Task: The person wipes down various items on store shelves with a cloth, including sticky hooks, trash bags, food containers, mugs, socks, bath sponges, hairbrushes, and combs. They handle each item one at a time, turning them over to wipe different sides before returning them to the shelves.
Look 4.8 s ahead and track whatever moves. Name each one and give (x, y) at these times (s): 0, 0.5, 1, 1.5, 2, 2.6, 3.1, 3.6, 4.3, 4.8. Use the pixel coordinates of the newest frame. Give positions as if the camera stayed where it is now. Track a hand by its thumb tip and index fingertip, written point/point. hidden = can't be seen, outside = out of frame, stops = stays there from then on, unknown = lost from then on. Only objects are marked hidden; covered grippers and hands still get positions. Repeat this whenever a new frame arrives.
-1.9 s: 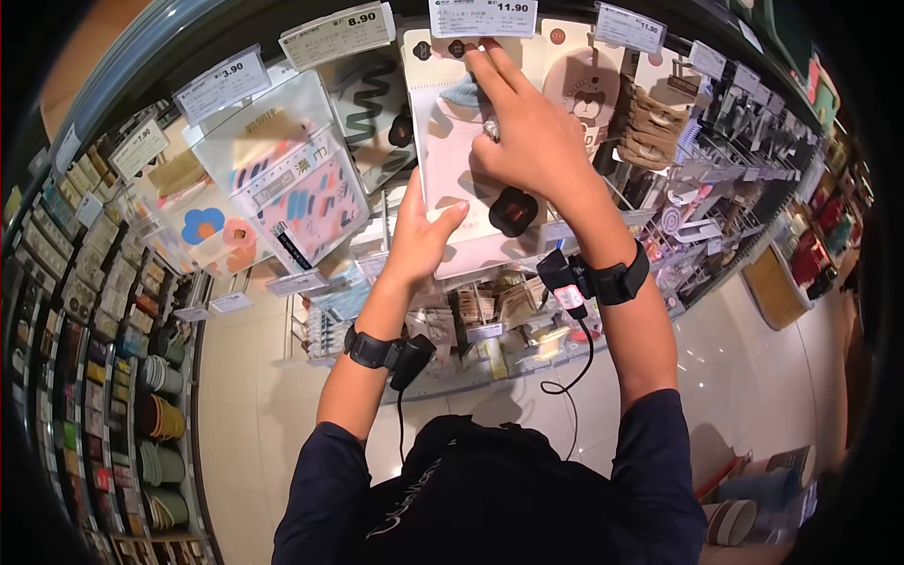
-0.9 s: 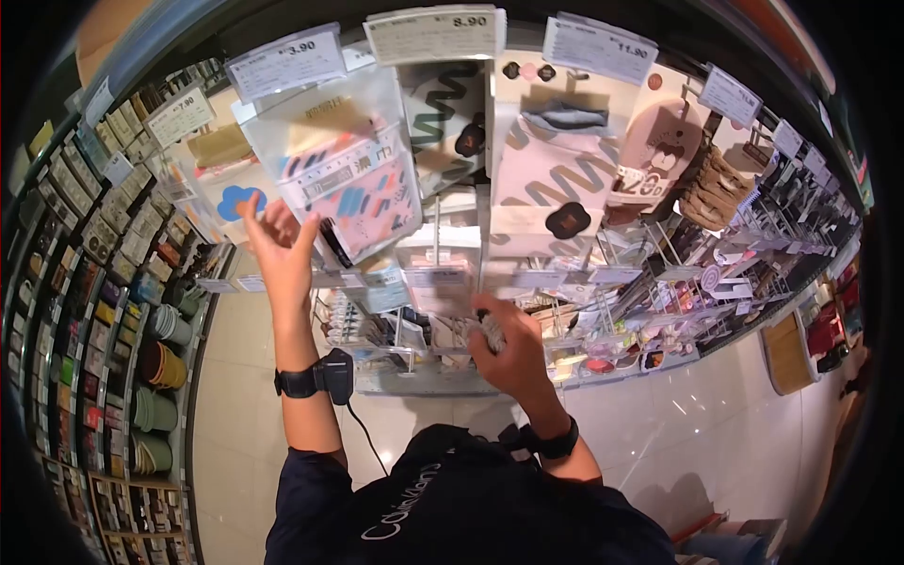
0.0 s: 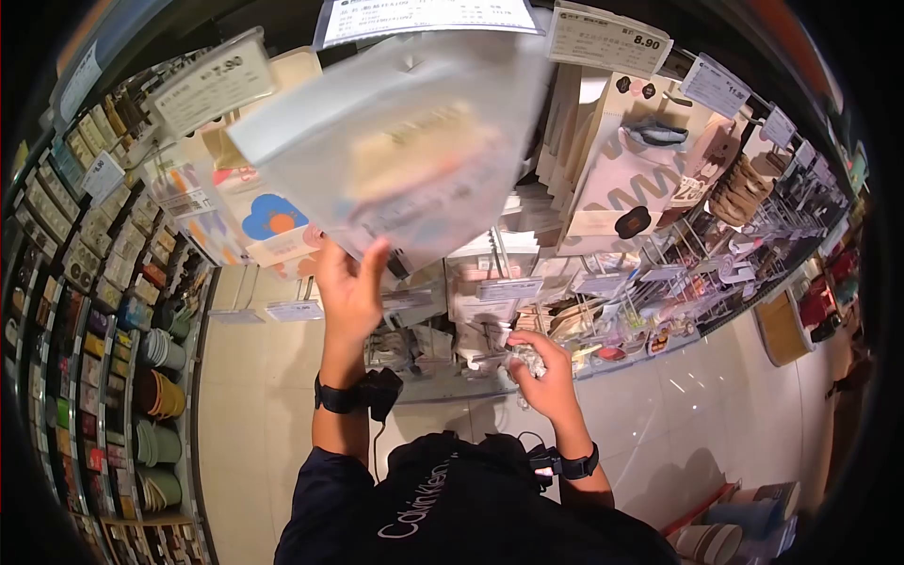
white pouch with pink and blue striped bath mitt: (410, 162) (566, 212) (558, 249) (531, 230) (499, 234) (513, 268) (478, 267) (455, 178) (436, 173) (439, 171)
crumpled gray-white cloth: (527, 363) (554, 350) (561, 309) (569, 338) (550, 339) (582, 312) (522, 268) (457, 168) (430, 134) (435, 144)
left hand: (379, 243)/(368, 218) (476, 304)/(482, 251) (509, 320)/(514, 280) (497, 297)/(490, 247) (461, 302)/(453, 250) (466, 331)/(470, 281) (436, 338)/(447, 305) (413, 238)/(421, 188) (392, 215)/(394, 158) (404, 218)/(401, 161)
right hand: (517, 362)/(516, 339) (532, 359)/(576, 339) (532, 319)/(545, 303) (559, 343)/(573, 328) (555, 342)/(561, 327) (583, 311)/(593, 297) (526, 268)/(521, 227) (485, 173)/(429, 85) (441, 138)/(424, 67) (448, 149)/(428, 75)

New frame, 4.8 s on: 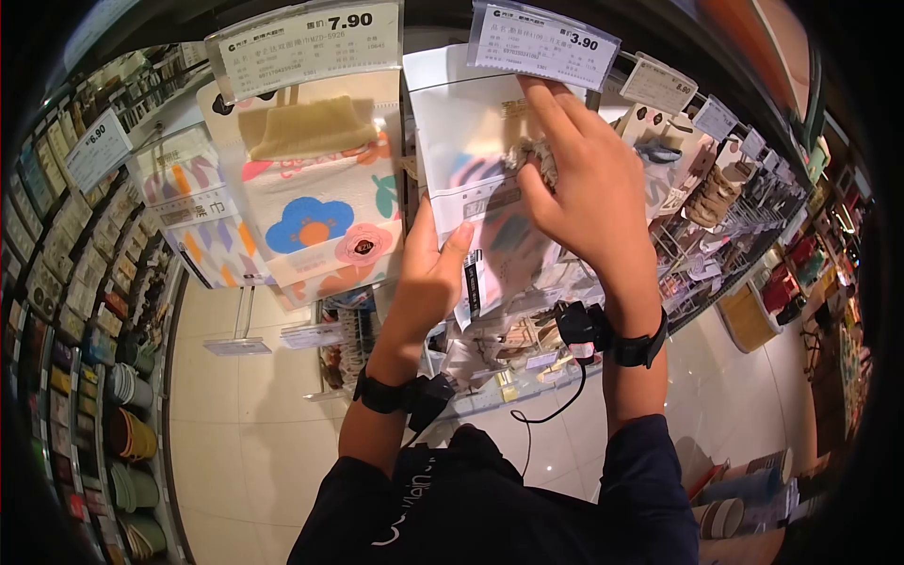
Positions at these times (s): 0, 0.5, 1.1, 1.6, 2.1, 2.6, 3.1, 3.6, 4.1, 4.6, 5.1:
white pouch with pink and blue striped bath mitt: (487, 184) (690, 220) stops
crumpled gray-white cloth: (528, 155) (588, 230) (623, 284) (709, 329) (712, 311) (723, 297) (728, 286) (733, 281) (737, 277) stops
purple spiral folding brush with mirror: hidden hidden (698, 262) (698, 262) (698, 262) (705, 259) (720, 273) (720, 277) (731, 295) (741, 298) (742, 292)
left hand: (472, 226)/(465, 170) (457, 220)/(429, 194) (591, 288)/(587, 275) (703, 314)/(705, 307) (697, 282)/(688, 264) (702, 248)/(698, 249) (718, 269)/(718, 276) (724, 285)/(724, 288) (731, 283)/(723, 281) (729, 298)/(730, 301) (742, 300)/(745, 296)
right hand: (536, 161)/(532, 91) (497, 225)/(478, 178) (620, 294)/(633, 277) (707, 321)/(709, 317) (714, 306)/(715, 302) (722, 293)/(720, 290) (729, 282)/(727, 278) (738, 285)/(740, 277) (739, 280)/(733, 270) (745, 286)/(743, 277) (740, 280)/(737, 275)

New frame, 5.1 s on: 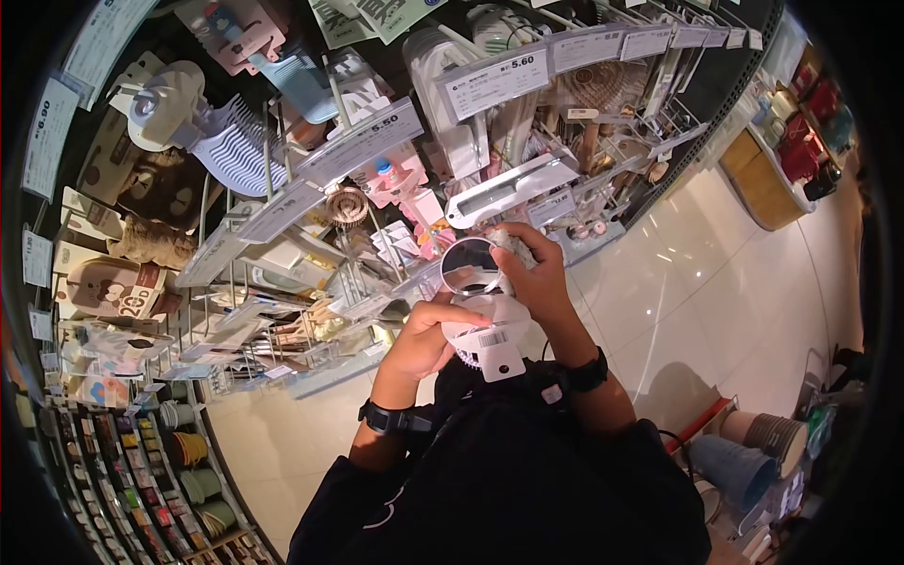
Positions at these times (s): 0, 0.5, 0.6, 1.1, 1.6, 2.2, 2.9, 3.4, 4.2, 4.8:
crumpled gray-white cloth: (511, 249) (474, 252) (473, 254) (475, 271) (489, 277) (511, 251) (487, 306) (490, 321) (454, 305) (325, 255)
purple spiral folding brush with mirror: (477, 304) (476, 311) (475, 311) (481, 316) (493, 332) (475, 292) (436, 256) (456, 278) (376, 276) (313, 239)
left hand: (469, 327)/(480, 319) (469, 328)/(485, 312) (469, 327)/(484, 314) (467, 325)/(502, 307) (474, 333)/(506, 333) (467, 270)/(460, 239) (419, 240)/(436, 230) (443, 254)/(461, 238) (360, 258)/(376, 250) (332, 245)/(343, 233)
right hand: (494, 256)/(490, 237) (484, 263)/(471, 250) (478, 280)/(463, 264) (474, 264)/(461, 249) (491, 292)/(464, 248) (510, 262)/(505, 231) (474, 318)/(472, 278) (471, 346)/(470, 280) (448, 323)/(442, 291) (347, 264)/(310, 221)

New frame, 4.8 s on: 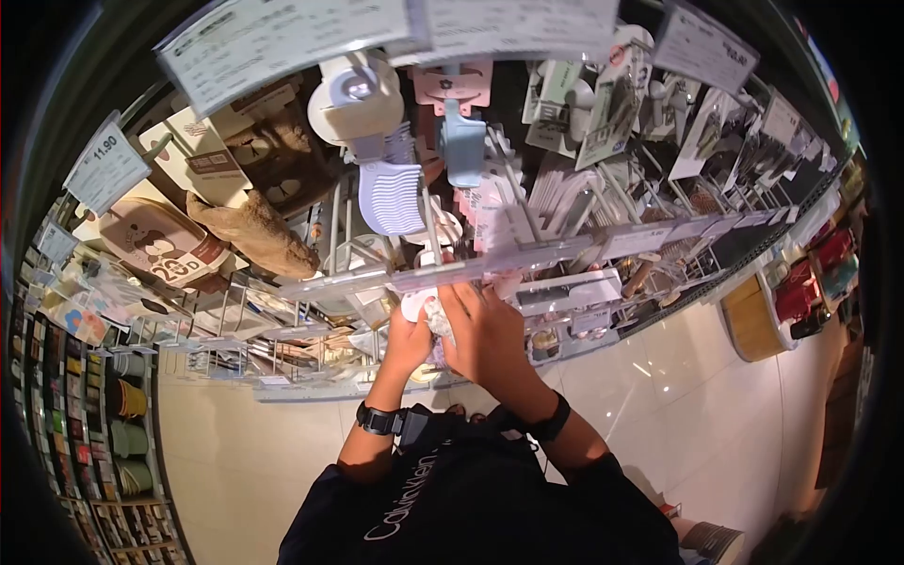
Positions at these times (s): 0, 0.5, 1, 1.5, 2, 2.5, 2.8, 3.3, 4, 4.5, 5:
crumpled gray-white cloth: (441, 318) (478, 330) (510, 341) (644, 345) (687, 279) (703, 293) (710, 319) (711, 312) (735, 303) (747, 315) (737, 323)
purple spiral folding brush with mirror: (421, 294) (429, 267) (443, 287) stops
brown heart-shaped hairbrush in clear box: hidden hidden hidden hidden (692, 253) (706, 270) (704, 292) (710, 325) (727, 348) (741, 343) (735, 340)
left hand: (427, 303)/(437, 293) (425, 267)/(441, 255) (434, 334)/(426, 309) (553, 250)/(529, 239) (647, 251)/(628, 236) (673, 268)/(658, 251) (671, 297)/(656, 276) (681, 340)/(668, 314) (672, 353)/(659, 331) (685, 343)/(675, 319) (684, 343)/(683, 327)
right hand: (453, 331)/(442, 284) (436, 301)/(428, 264) (513, 343)/(513, 314) (641, 351)/(647, 329) (688, 278)/(691, 254) (706, 292)/(703, 275) (716, 317)/(718, 299) (699, 336)/(716, 306) (737, 335)/(739, 307) (744, 341)/(749, 311) (736, 329)/(738, 311)

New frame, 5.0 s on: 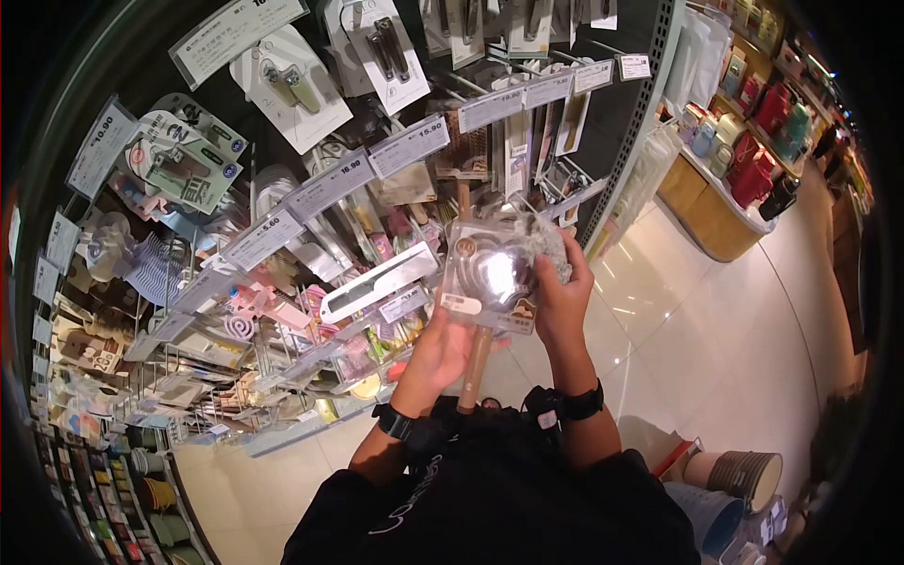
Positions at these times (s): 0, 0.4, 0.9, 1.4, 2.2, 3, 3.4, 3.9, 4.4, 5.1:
crumpled gray-white cloth: (548, 247) (570, 252) (517, 339) (479, 414) (480, 414) (478, 400) (481, 374) (496, 345) (455, 258) (461, 229)
brown heart-shaped hairbrush in clear box: (492, 282) (460, 248) (461, 249) (423, 303) (427, 309) (466, 296) (466, 296) (418, 259) (412, 237) (409, 248)
left hand: (448, 305)/(467, 281) (479, 317)/(491, 306) (499, 315)/(511, 303) (480, 372)/(466, 385) (487, 367)/(477, 375) (475, 358)/(498, 358) (486, 345)/(496, 348) (442, 299)/(449, 312) (420, 279)/(420, 285) (407, 287)/(405, 276)
right hand: (540, 257)/(549, 229) (565, 271)/(572, 234) (513, 359)/(506, 336) (485, 421)/(466, 400) (481, 417)/(465, 384) (471, 406)/(457, 371) (469, 381)/(466, 339) (491, 360)/(496, 339) (473, 276)/(459, 215) (482, 243)/(435, 214)

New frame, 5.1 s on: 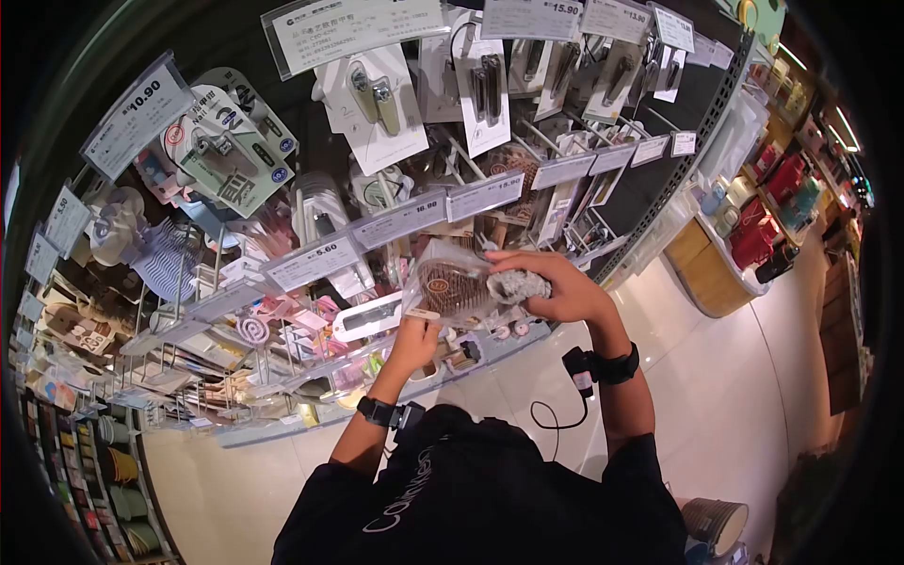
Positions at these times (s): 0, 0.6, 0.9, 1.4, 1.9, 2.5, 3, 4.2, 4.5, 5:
crumpled gray-white cloth: (517, 285) (535, 284) (542, 279) (529, 247) (487, 237) (497, 243) (504, 248) (530, 241) (526, 220) (507, 214)
brown heart-shaped hairbrush in clear box: (452, 288) (475, 299) (484, 292) (465, 269) (438, 257) (443, 269) (447, 280) (456, 273) (447, 260) (437, 249)
left hand: (436, 321)/(434, 310) (460, 343)/(458, 345) (478, 339)/(477, 346) (469, 314)/(465, 322) (447, 289)/(439, 289) (449, 291)/(443, 287) (449, 315)/(446, 312) (447, 320)/(439, 315) (437, 304)/(430, 287) (434, 291)/(428, 280)
right hand: (533, 301)/(496, 266) (541, 298)/(511, 268) (547, 289)/(519, 249) (544, 260)/(517, 208) (499, 245)/(489, 214) (500, 260)/(489, 219) (508, 260)/(482, 233) (540, 240)/(500, 203) (538, 214)/(508, 185) (499, 199)/(487, 182)

